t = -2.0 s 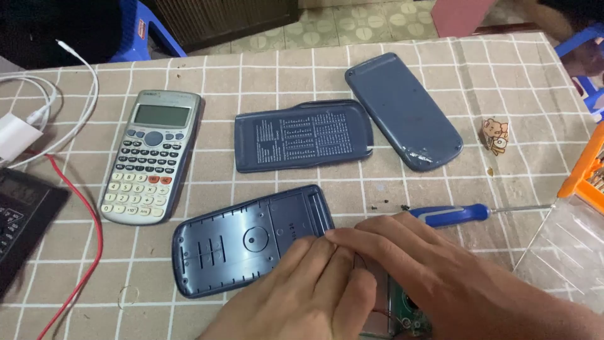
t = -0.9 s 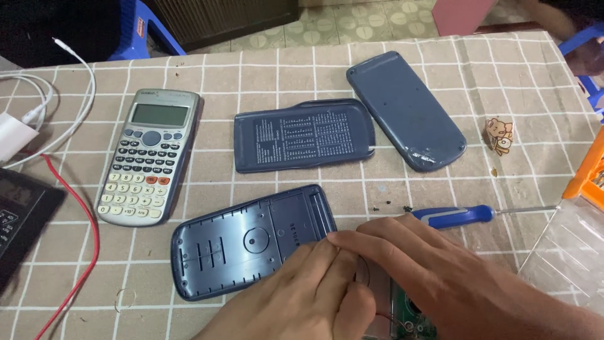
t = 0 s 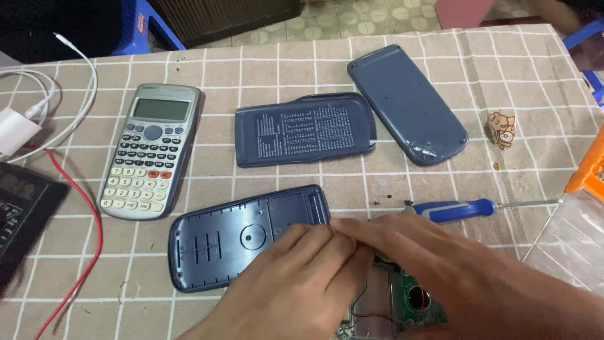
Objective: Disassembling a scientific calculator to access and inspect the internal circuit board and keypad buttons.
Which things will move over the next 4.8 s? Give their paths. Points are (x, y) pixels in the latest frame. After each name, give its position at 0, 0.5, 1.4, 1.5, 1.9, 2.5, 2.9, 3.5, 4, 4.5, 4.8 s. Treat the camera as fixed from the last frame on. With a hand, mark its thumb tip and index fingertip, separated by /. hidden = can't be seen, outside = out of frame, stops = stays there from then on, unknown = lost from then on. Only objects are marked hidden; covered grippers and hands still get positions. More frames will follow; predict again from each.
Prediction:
black AAA battery: hidden (390, 223) (383, 175) stops
green circuit board with LCD: (417, 302) (442, 309) (428, 295) (428, 297) (426, 301) (421, 295) (424, 292) (429, 280) (425, 264) (392, 255) (328, 229)
silver calculator front housing: (368, 316) (374, 302) (373, 299) (373, 300) (373, 300) (370, 298) (366, 302) (353, 289) (400, 316) (457, 284) (403, 277)
left hand: (384, 320)/(369, 249) (392, 321)/(356, 268) (374, 319)/(376, 267) (372, 315)/(377, 268) (393, 335)/(377, 268) outside/(381, 243) (392, 336)/(380, 239) (392, 334)/(380, 211) (385, 318)/(367, 194) (361, 323)/(358, 191) (339, 323)/(339, 176)
right hand: outside/(334, 217) (398, 235)/(379, 189) (389, 324)/(354, 212) (383, 334)/(349, 213) outside/(352, 219) outside/(351, 220) outside/(352, 214) (382, 316)/(378, 174) (422, 135)/(392, 182) (427, 294)/(449, 167) (380, 283)/(350, 199)

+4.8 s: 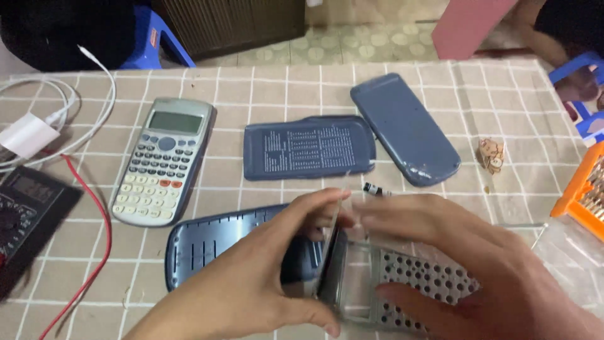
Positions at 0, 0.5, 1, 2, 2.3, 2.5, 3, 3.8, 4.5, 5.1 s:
green circuit board with LCD: (332, 241) (287, 218) (279, 222) (265, 221) (265, 228) (266, 232) (268, 224) (268, 224) (236, 218) (248, 231)
silver calculator front housing: (401, 286) (381, 290) (382, 290) (404, 295) (404, 295) (404, 295) (418, 301) (400, 304) (385, 303) (406, 299)
blue-handled screwdriver: (467, 227) (467, 227) (467, 227) (467, 227) (452, 237) (446, 238) (445, 229) (457, 216) (477, 229) (477, 229)
tiny dark screw: hidden hidden hidden (370, 233) (370, 233) (370, 233) (370, 233) (370, 233) (352, 232) (397, 199)
left hand: (341, 329)/(343, 192) (338, 309)/(338, 195) (329, 311)/(336, 220) (267, 209)/(267, 191) (258, 197)/(245, 190) (249, 197)/(218, 186) (388, 334)/(391, 277) outside/(390, 274) (359, 280)/(352, 261) (409, 315)/(394, 278)
right hand: (379, 292)/(354, 214) (353, 334)/(353, 245) (355, 339)/(351, 241) (407, 278)/(376, 216) (447, 245)/(418, 211) (438, 251)/(416, 222) (433, 242)/(418, 223) (450, 231)/(432, 217) (357, 232)/(353, 228) (410, 208)/(397, 199)

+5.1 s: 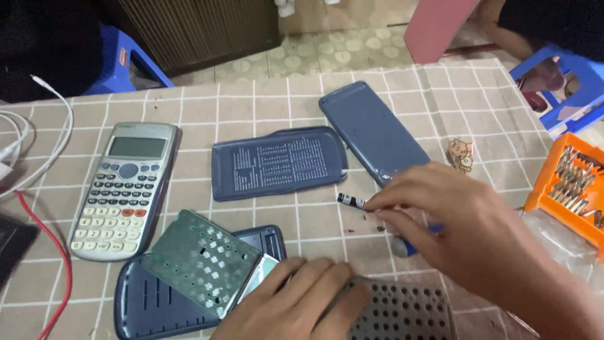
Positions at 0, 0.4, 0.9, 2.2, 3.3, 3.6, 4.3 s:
green circuit board with LCD: (203, 262) (186, 262) stops
silver calculator front housing: (382, 312) (354, 308) (352, 312) (350, 311) (339, 316) stops
grey rubber keypad membrane: (401, 312) (401, 312) (401, 312) (364, 307) (361, 310) (358, 309) (374, 318)
left hand: (381, 333)/(367, 292) outside/(336, 270) (348, 321)/(335, 273) (349, 327)/(334, 313) (329, 303)/(326, 298) (318, 300)/(328, 289) (325, 331)/(326, 308)
right hand: (379, 218)/(366, 209) outside/(339, 266) outside/(333, 280) (372, 326)/(351, 307) (392, 325)/(332, 307) (385, 331)/(328, 302) (365, 327)/(360, 325)

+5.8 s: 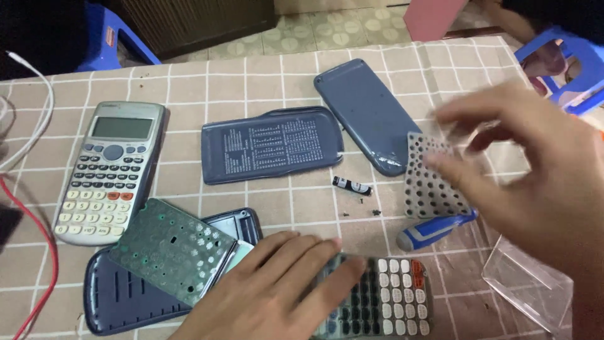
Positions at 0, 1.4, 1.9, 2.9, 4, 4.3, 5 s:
green circuit board with LCD: (174, 249) (168, 247) (156, 255) (145, 260) stops
silver calculator front housing: (357, 297) (353, 283) (346, 275) (331, 279) (327, 278) stops
grey rubber keypad membrane: (434, 178) (419, 175) stops
left hand: (360, 336)/(362, 262) (359, 334)/(345, 254) (346, 322)/(335, 247) (322, 323)/(330, 242) (322, 317)/(314, 269) (327, 321)/(313, 272) (320, 311)/(308, 279)
right hand: (430, 162)/(438, 115) (414, 240)/(394, 227) (383, 262)/(360, 225) (341, 310)/(333, 281) (343, 307)/(323, 272) (342, 308)/(326, 274) (341, 308)/(322, 266)

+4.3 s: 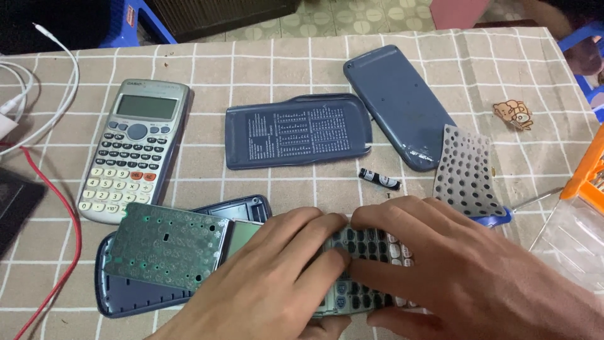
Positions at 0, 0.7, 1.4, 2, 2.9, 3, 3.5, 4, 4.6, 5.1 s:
green circuit board with LCD: (167, 246) (167, 246) (168, 247) (163, 251) (171, 255) (168, 255) (169, 255) (167, 256) (165, 258) (162, 254)
silver calculator front housing: (351, 274) (349, 273) (352, 275) (349, 272) (386, 317) (388, 318) (380, 312) (376, 308) (369, 296) (366, 296)
round blue navigation button: (350, 276) (350, 276) (350, 276) hidden hidden hidden hidden hidden hidden (360, 283)
left hand: (351, 318)/(338, 266) (346, 307)/(332, 273) (353, 315)/(345, 258) (344, 315)/(340, 250) outside/(379, 300) (375, 307)/(375, 282) outside/(363, 310) outside/(354, 293) outside/(358, 292) (358, 334)/(356, 290)
right hand: (366, 306)/(349, 269) (365, 305)/(346, 261) (352, 310)/(336, 261) (363, 270)/(341, 248) (376, 289)/(337, 224) (366, 293)/(325, 230) (360, 305)/(323, 248) (367, 301)/(330, 235) (365, 293)/(358, 248) (365, 297)/(358, 294)

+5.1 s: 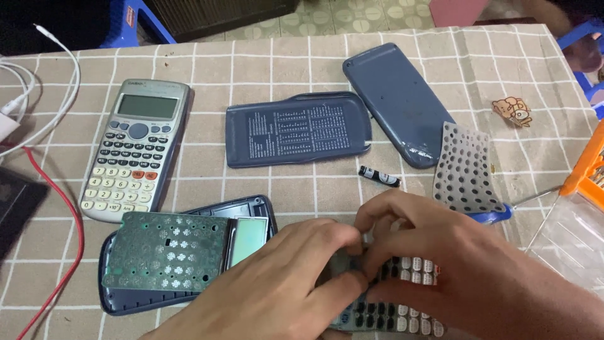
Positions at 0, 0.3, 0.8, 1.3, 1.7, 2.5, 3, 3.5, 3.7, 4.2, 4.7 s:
silver calculator front housing: (368, 291) (372, 288) (370, 284) (374, 285) (360, 283) (359, 270) (355, 258) (357, 240) (357, 241) (359, 241) (366, 240)
round blue navigation button: (362, 278) (387, 232) (379, 224) (379, 224) (379, 224) (379, 224) (379, 224) (379, 224) hidden hidden hidden
left hand: (361, 328)/(358, 285) (367, 252)/(361, 253) (367, 337)/(359, 268) (372, 322)/(361, 254) (355, 335)/(352, 249) (352, 309)/(354, 256) (346, 271)/(355, 245) (335, 250)/(339, 200) (332, 248)/(335, 211) (329, 258)/(335, 203) (329, 263)/(346, 217)
right hand: (367, 292)/(360, 289) (394, 233)/(392, 227) (403, 218)/(388, 207) (387, 233)/(372, 216) (369, 325)/(343, 243) (394, 297)/(351, 244) (394, 264)/(351, 237) (398, 248)/(364, 226) (399, 245)/(369, 224) (395, 244)/(369, 221) (394, 241)/(367, 216)

